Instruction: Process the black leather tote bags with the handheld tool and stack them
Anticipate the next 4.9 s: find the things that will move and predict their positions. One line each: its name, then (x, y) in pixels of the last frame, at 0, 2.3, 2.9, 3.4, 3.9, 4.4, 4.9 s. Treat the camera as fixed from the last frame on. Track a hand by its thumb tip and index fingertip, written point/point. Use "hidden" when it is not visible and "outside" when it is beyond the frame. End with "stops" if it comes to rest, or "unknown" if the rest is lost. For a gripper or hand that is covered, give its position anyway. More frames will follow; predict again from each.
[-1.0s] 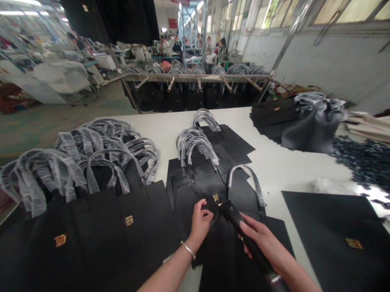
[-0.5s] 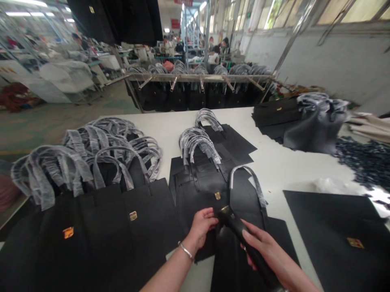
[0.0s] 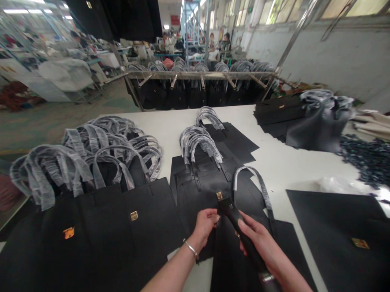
black handheld nozzle tool: (244, 235) (272, 233) (299, 271) (295, 254) outside outside outside
black leather tote panel with handle: (251, 255) hidden (238, 259) (240, 264) (234, 248) (237, 256) (330, 283)
right hand: (237, 221)/(234, 213) (269, 227)/(266, 217) (286, 244)/(278, 235) (286, 229)/(281, 221) outside outside unknown

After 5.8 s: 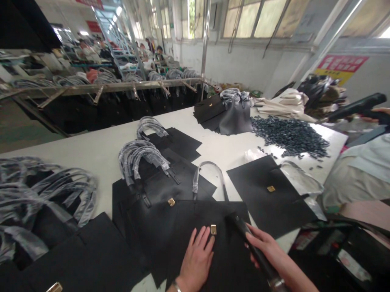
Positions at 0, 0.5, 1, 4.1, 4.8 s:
black handheld nozzle tool: (253, 246) (225, 240) (206, 229) (189, 243) (175, 245)
black leather tote panel with handle: (213, 255) (214, 252) (218, 249) outside outside
black leather tote panel with handle: (171, 223) (171, 223) (171, 223) (184, 248) (189, 259)
left hand: (211, 251)/(218, 235) (214, 254)/(217, 237) (214, 253)/(217, 243) (179, 253)/(176, 233) (190, 270)/(186, 246)
right hand: (243, 230)/(242, 222) (215, 227)/(212, 218) (195, 222)/(194, 211) (183, 246)/(186, 229) (164, 242)/(174, 226)

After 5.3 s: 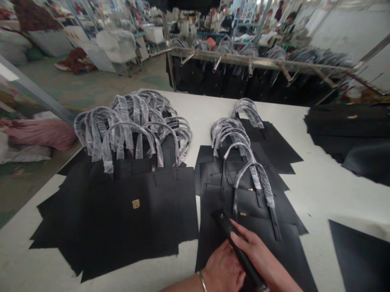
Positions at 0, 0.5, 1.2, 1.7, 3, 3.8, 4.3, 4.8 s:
black handheld nozzle tool: (238, 246) (268, 259) (318, 280) (313, 266) (345, 285) outside outside outside
black leather tote panel with handle: (253, 264) (254, 264) (255, 275) (258, 269) (258, 267) (263, 276) (262, 282) (264, 287)
left hand: (250, 276)/(254, 256) (248, 277)/(251, 262) (255, 272)/(254, 250) (267, 278)/(275, 259) stops

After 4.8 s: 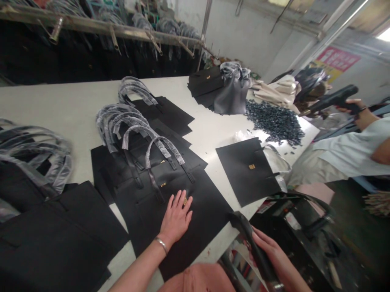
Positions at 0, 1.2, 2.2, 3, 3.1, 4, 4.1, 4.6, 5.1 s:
black handheld nozzle tool: (255, 246) (252, 232) (240, 213) (213, 212) (208, 206) (232, 198) (233, 203) (227, 195) (231, 189)
black leather tote panel with handle: (190, 221) (189, 219) (214, 211) (214, 211) (213, 212) (210, 213) (203, 218) (192, 224) (190, 227)
left hand: (191, 210)/(193, 198) (163, 199)/(154, 197) (192, 222)/(196, 206) (195, 225)/(196, 211) (194, 225)/(196, 211) (194, 213)/(198, 203) (192, 211)/(195, 200) (194, 207)/(197, 195) (189, 206)/(193, 195)
right hand: (251, 229)/(247, 223) (249, 221)/(247, 212) (237, 205)/(236, 196) (203, 198)/(201, 193) (201, 192)/(201, 187) (224, 182)/(223, 180) (224, 187)/(223, 185) (222, 183)/(220, 181) (225, 175)/(225, 174)

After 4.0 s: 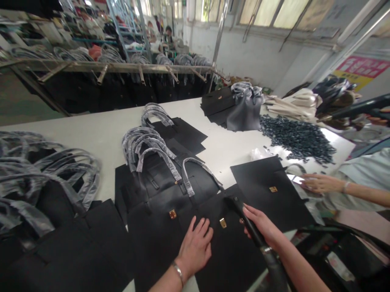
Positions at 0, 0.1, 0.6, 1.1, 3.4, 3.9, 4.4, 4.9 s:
black handheld nozzle tool: (253, 229) (255, 235) (247, 226) (250, 218) hidden hidden (216, 227) (227, 236)
black leather tote panel with handle: (227, 243) (219, 249) (207, 254) (203, 259) outside outside stops
left hand: (209, 243)/(213, 230) (207, 241)/(210, 227) (209, 235)/(212, 220) (204, 234)/(208, 220) outside (74, 227)/(68, 217) (152, 203)/(140, 194) (188, 212)/(190, 212)

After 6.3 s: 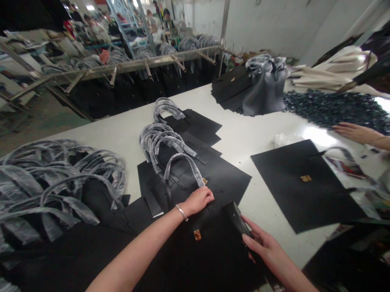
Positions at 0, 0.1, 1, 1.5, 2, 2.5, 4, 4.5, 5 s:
black handheld nozzle tool: (247, 236) (246, 236) (246, 234) (246, 230) (237, 231) (239, 221) (310, 265) (271, 223) (263, 212)
black leather tote panel with handle: (202, 256) (202, 256) (204, 260) (206, 260) (206, 259) hidden (221, 249) (225, 254) (225, 249)
left hand: (211, 197)/(210, 200) (207, 196)/(206, 194) (212, 211)/(215, 206) (214, 210)/(211, 202) (212, 207)/(213, 203) unknown
right hand: (243, 233)/(241, 217) (241, 231)/(237, 215) (238, 225)/(229, 212) (237, 220)/(234, 207) (230, 224)/(227, 210) (233, 209)/(233, 198) (299, 245)/(292, 232) (252, 199)/(248, 197) (253, 196)/(251, 192)

